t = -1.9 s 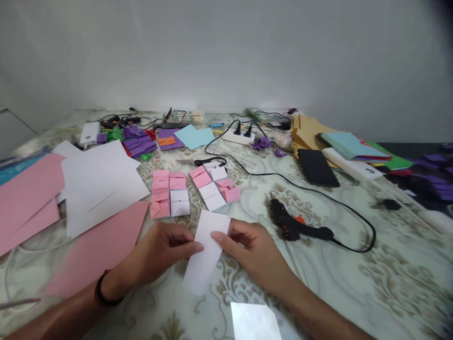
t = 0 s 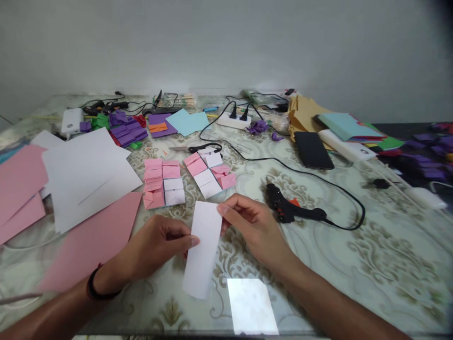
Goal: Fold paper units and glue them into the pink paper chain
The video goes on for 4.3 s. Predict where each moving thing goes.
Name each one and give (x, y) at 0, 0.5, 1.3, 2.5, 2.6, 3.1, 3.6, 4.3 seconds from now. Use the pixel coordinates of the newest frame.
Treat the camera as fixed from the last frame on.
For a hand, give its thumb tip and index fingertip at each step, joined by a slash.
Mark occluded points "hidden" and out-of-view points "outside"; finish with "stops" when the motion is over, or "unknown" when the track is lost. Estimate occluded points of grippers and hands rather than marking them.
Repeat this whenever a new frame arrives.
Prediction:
white paper sheet: (202, 249) (200, 239) (199, 235) (197, 219) (199, 216) (195, 215) (190, 217) (196, 244)
left hand: (198, 237)/(188, 255) (196, 228)/(190, 245) (195, 224)/(189, 242) (194, 224)/(194, 218) (195, 228)/(195, 220) (193, 222)/(191, 222) (196, 220)/(198, 225) (194, 233)/(195, 238)
right hand: (217, 204)/(219, 218) (208, 213)/(217, 229) (203, 224)/(217, 243) (200, 229)/(214, 246) (201, 227)/(216, 245) (201, 231)/(219, 247) (205, 220)/(212, 227) (205, 238)/(207, 243)

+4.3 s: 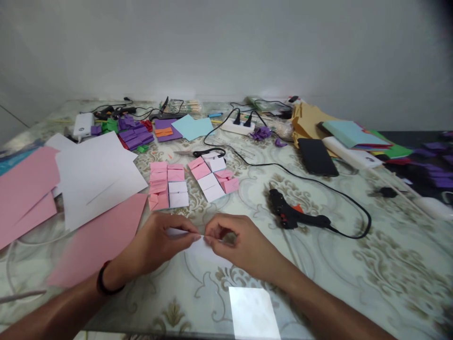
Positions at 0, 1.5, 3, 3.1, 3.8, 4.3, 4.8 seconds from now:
left hand: (197, 234)/(199, 239) (188, 224)/(190, 228) (188, 228)/(191, 233) (188, 227)/(190, 233) (192, 234)/(196, 242) (194, 233)/(195, 241) (195, 237)/(198, 241)

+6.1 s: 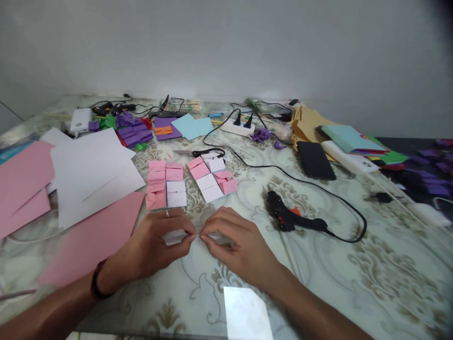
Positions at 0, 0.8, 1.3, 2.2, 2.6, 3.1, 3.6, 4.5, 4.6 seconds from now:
white paper sheet: (197, 244) (198, 235) (198, 244) (199, 240) (226, 203) (198, 231) (198, 225) stops
left hand: (192, 234)/(195, 241) (191, 229)/(194, 232) (193, 236)/(196, 242) (192, 233)/(195, 239) (163, 192)/(163, 199) (200, 249)/(199, 229) (198, 243)/(201, 218) (192, 225)/(191, 232) (191, 224)/(189, 233)
right hand: (203, 234)/(202, 240) (209, 228)/(208, 237) (202, 238)/(202, 243) (204, 233)/(202, 242) (237, 197)/(237, 205) (206, 221)/(209, 226) (193, 250)/(197, 223) (210, 226)/(208, 242) (211, 224)/(213, 243)

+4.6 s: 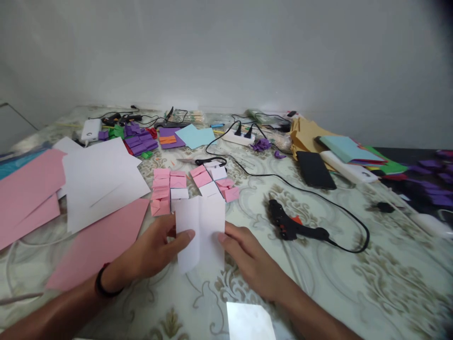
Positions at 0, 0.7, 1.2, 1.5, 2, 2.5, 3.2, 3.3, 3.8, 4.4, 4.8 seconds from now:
white paper sheet: (200, 233) (197, 236) (192, 236) (188, 230) (188, 229) (188, 225) (197, 238) (202, 246) (203, 239) (205, 234) (202, 245)
left hand: (196, 230)/(194, 240) (196, 228)/(193, 239) (193, 229)/(189, 233) (190, 221)/(190, 224) (186, 213)/(189, 224) (188, 218)/(188, 220) (176, 209)/(175, 196) (177, 214)/(173, 201) (185, 219)/(192, 214) (185, 219)/(191, 219) (191, 230)/(195, 224)
right hand: (215, 231)/(216, 249) (210, 227)/(218, 246) (209, 230)/(207, 234) (218, 231)/(206, 211) (217, 244)/(196, 239) (216, 246)/(195, 243) (221, 241)/(217, 239) (224, 240)/(218, 226) (222, 223)/(222, 215) (221, 225)/(217, 221) (211, 234)/(206, 226)

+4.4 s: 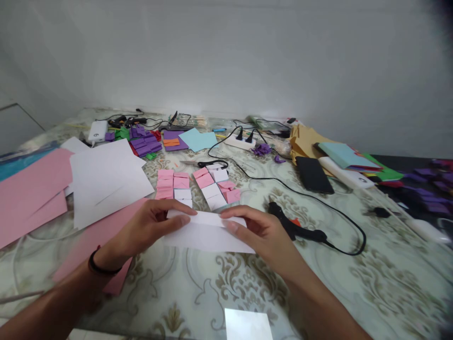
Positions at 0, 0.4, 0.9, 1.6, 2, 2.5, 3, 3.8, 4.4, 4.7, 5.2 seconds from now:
white paper sheet: (208, 231) (205, 243) (206, 260) (208, 270) (208, 282) (205, 256) (204, 252) (200, 256) (197, 265) (193, 254) (197, 261)
left hand: (190, 217)/(195, 218) (195, 228)/(198, 223) (201, 235)/(195, 239) (202, 241)/(185, 251) (202, 250)/(178, 248) (197, 230)/(181, 242) (197, 230)/(190, 236) (196, 235)/(198, 235) (199, 242)/(199, 250) (193, 232)/(192, 238) (202, 239)/(203, 244)
right hand: (224, 224)/(220, 220) (214, 233)/(209, 225) (205, 238)/(208, 243) (203, 238)/(207, 247) (200, 239)/(205, 247) (203, 238)/(210, 250) (205, 236)/(210, 245) (208, 240)/(212, 247) (204, 243)/(204, 249) (219, 236)/(221, 242) (207, 241)/(205, 247)

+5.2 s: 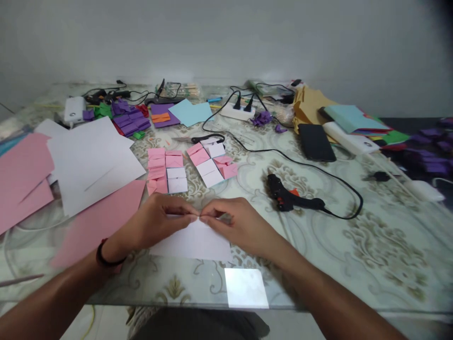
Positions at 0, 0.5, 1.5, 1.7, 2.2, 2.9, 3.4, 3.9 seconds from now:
white paper sheet: (193, 238) (207, 227) (201, 209) (200, 207) (201, 217) (197, 222) (210, 203) (206, 208)
left hand: (198, 216)/(198, 221) (184, 204)/(181, 208) (193, 206)/(195, 200) (190, 207)/(191, 198) (201, 214)/(190, 226) (199, 214)/(177, 227) (199, 212)/(191, 224) (199, 211)/(194, 221)
right hand: (202, 218)/(201, 224) (217, 207)/(218, 215) (207, 208)/(205, 199) (209, 204)/(209, 188) (200, 211)/(203, 208) (217, 193)/(223, 213) (216, 194)/(217, 199) (204, 209)/(207, 209)

